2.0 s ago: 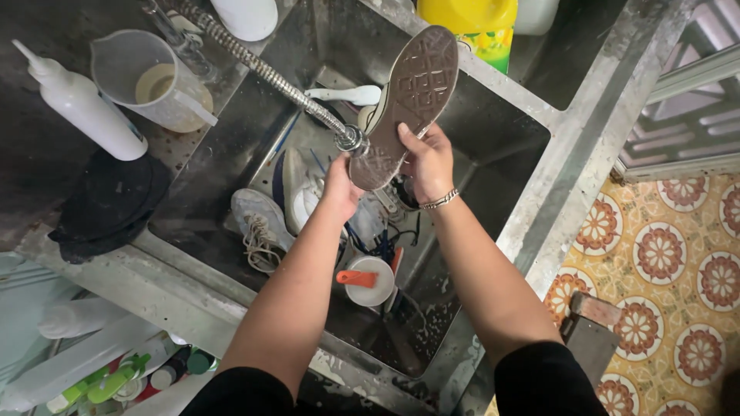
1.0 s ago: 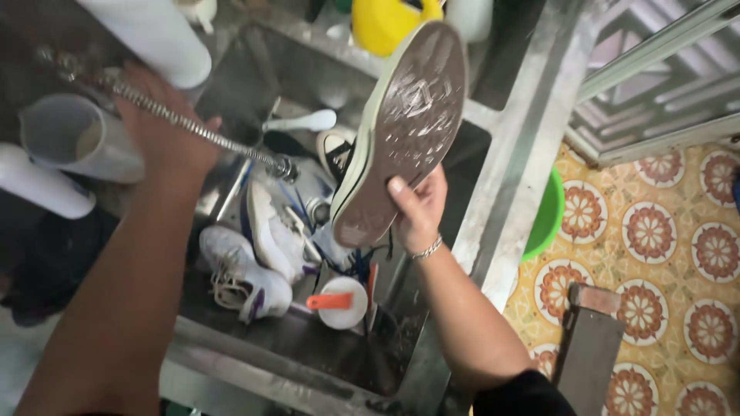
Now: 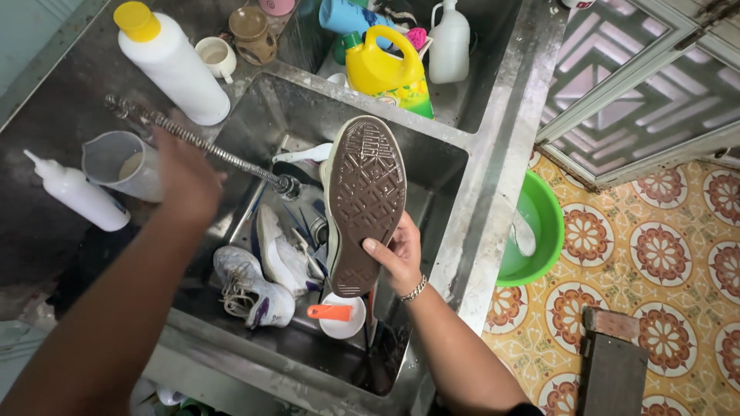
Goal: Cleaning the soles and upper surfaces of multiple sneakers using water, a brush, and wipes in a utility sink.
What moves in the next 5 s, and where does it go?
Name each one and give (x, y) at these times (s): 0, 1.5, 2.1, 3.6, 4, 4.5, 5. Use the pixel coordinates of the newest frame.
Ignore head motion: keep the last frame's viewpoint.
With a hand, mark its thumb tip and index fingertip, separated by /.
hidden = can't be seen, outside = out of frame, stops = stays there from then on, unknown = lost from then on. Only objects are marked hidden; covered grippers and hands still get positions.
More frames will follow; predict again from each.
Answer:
black canvas sneaker with brown sole: (364, 203) (240, 367) (271, 343) (277, 337) (289, 345) (254, 349) outside
orange scrub brush: (331, 312) (351, 284) (333, 283) (296, 340) (323, 321) (295, 374) (342, 339)
left hand: (218, 173)/(191, 135) (215, 360)/(222, 304) (254, 297)/(270, 265) (233, 291)/(273, 285) (237, 304)/(274, 293) (264, 320)/(236, 310) outside
right hand: (367, 242)/(373, 202) (392, 281)/(387, 274) (377, 309)/(372, 282) (304, 330)/(313, 303) (316, 314)/(330, 270) (302, 366)/(307, 330) (334, 346)/(341, 313)

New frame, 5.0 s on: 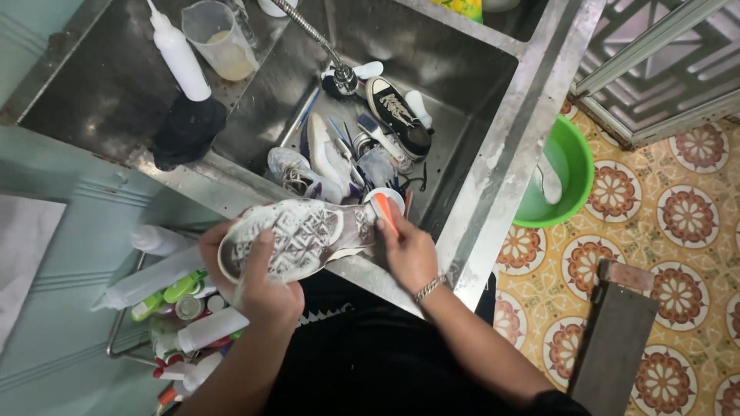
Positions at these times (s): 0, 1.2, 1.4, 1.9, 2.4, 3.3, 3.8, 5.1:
black canvas sneaker with brown sole: (301, 237) (423, 216) (422, 230) (380, 242) (353, 252) (309, 221) (337, 233) (374, 236)
orange scrub brush: (386, 215) (447, 185) (459, 179) (429, 198) (443, 205) (431, 184) (424, 173) (438, 208)
left hand: (266, 232)/(235, 225) (359, 236)/(365, 234) (365, 230)/(356, 244) (343, 254)/(343, 255) (339, 277)/(337, 281) (272, 248)/(296, 237) (313, 256)/(328, 243) (388, 294)/(398, 280)
right hand: (378, 224)/(385, 200) (424, 253)/(433, 172) (414, 275)/(423, 188) (399, 283)/(396, 208) (409, 233)/(415, 209) (373, 214)/(372, 207) (421, 197)/(417, 167) (432, 237)/(433, 226)

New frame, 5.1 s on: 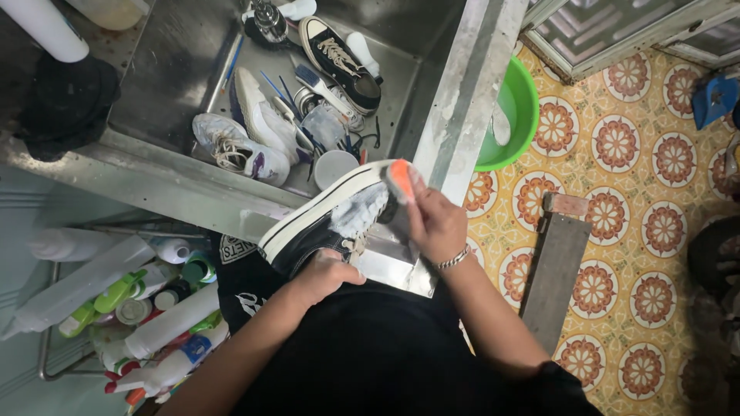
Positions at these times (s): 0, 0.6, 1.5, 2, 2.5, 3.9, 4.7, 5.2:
black canvas sneaker with brown sole: (335, 217) (335, 218) (340, 215) (336, 206) (329, 206) (319, 207) (319, 202) (267, 198)
orange scrub brush: (401, 181) (401, 190) (392, 197) (355, 223) (360, 199) (356, 214) (316, 242) (314, 234)
left hand: (358, 276)/(366, 260) (347, 272)/(362, 248) (292, 227)/(335, 204) (274, 222)/(325, 203) (269, 219)/(319, 197) (236, 216)/(301, 188) (230, 221)/(310, 193) (178, 226)/(258, 183)
right hand: (398, 213)/(398, 201) (396, 220)/(396, 208) (391, 222)/(391, 199) (362, 244)/(359, 216) (378, 210)/(380, 212) (355, 246)/(352, 209) (341, 253)/(330, 237) (339, 186)/(340, 179)

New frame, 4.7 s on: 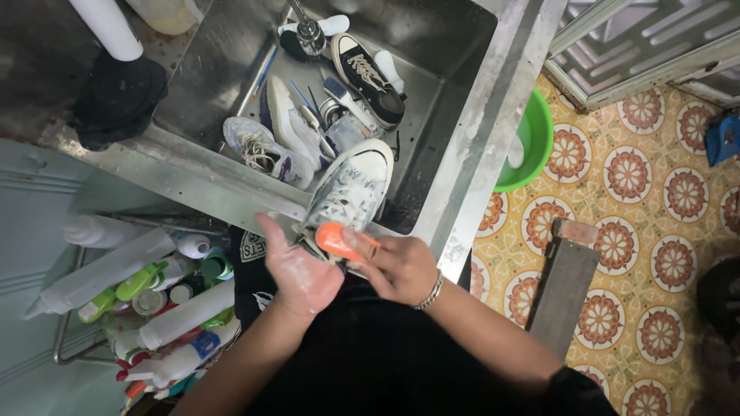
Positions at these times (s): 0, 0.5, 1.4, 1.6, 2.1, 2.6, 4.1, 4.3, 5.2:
black canvas sneaker with brown sole: (345, 202) (296, 194) (352, 190) (365, 193) (367, 204) (363, 196) (351, 198) (349, 205) (353, 208)
orange scrub brush: (340, 240) (339, 232) (337, 217) (354, 215) (376, 205) (359, 241) (339, 258) (379, 202) (395, 188)
left hand: (260, 214)/(337, 193) (212, 214)/(288, 180) (274, 196)/(342, 183) (288, 202)/(357, 203) (285, 206)/(361, 198) (281, 201)/(367, 196) (262, 188)/(335, 166) (268, 187)/(351, 180) (278, 186)/(363, 194)
right hand: (362, 253)/(355, 236) (356, 191)/(357, 184) (353, 245)/(338, 214) (367, 238)/(356, 218) (387, 232)/(382, 199) (370, 265)/(358, 248) (354, 278)/(341, 251) (384, 229)/(389, 190) (405, 203)/(400, 175)

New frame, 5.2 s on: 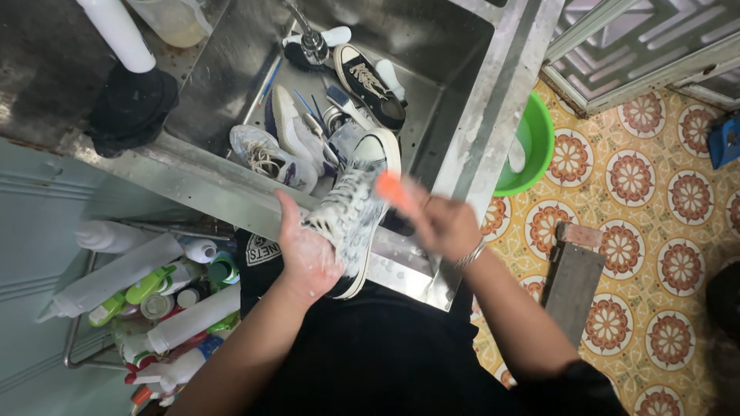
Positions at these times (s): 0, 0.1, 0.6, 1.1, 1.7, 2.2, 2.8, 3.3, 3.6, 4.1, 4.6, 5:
black canvas sneaker with brown sole: (353, 210) (353, 214) (360, 215) (355, 216) (347, 202) (338, 210) (338, 208) (347, 204) (348, 210) (350, 212) (311, 179) (281, 238)
orange scrub brush: (394, 192) (391, 196) (381, 213) (389, 177) (341, 251) (383, 197) (367, 211) (345, 262) (373, 211) (379, 214) (390, 147) (390, 156)
left hand: (280, 190)/(362, 197) (282, 190)/(366, 189) (288, 198)/(367, 193) (289, 188)/(370, 188) (266, 186)/(353, 181) (261, 186)/(344, 182) (260, 181)/(341, 178) (266, 174)/(355, 175) (271, 184)/(360, 183) (269, 195)/(355, 190) (218, 204)/(292, 180) (279, 218)/(269, 234)
right hand: (404, 206)/(399, 179) (403, 218)/(389, 189) (395, 234)/(387, 205) (390, 212)/(393, 163) (350, 267)/(340, 235) (390, 211)/(386, 179) (367, 232)/(368, 205) (356, 267)/(345, 253) (380, 230)/(382, 212) (382, 231)/(382, 201) (390, 164)/(394, 135) (366, 198)/(358, 196)

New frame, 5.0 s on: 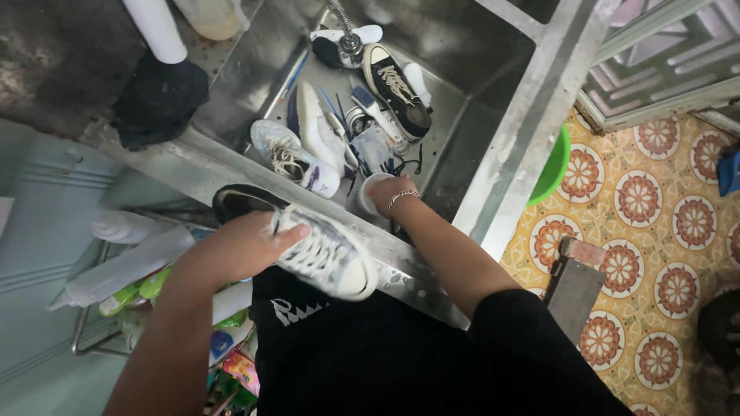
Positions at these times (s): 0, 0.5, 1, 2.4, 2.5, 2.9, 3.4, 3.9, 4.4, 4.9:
black canvas sneaker with brown sole: (304, 245) (292, 256) (404, 261) (411, 279) (412, 281) (410, 284) (417, 284) (440, 276) (438, 276) (433, 275)
orange scrub brush: (417, 165) (414, 175) (473, 215) (474, 237) (476, 226) (451, 260) (452, 241) (462, 228) (478, 234) (450, 252)
left hand: (305, 226)/(291, 239) (308, 225)/(278, 205) (430, 253)/(445, 210) (445, 279)/(452, 219) (450, 280)/(458, 224) (452, 285)/(459, 229) (448, 285)/(453, 219) (433, 284)/(441, 212) (432, 287)/(436, 202) (429, 289)/(433, 204)
right hand: (381, 201)/(372, 197) (418, 192)/(418, 178) (471, 237)/(489, 205) (472, 264)/(475, 255) (483, 245)/(490, 223) (468, 278)/(462, 260) (466, 251)/(470, 249) (468, 248)/(476, 221) (473, 259)/(474, 235) (452, 277)/(455, 246)

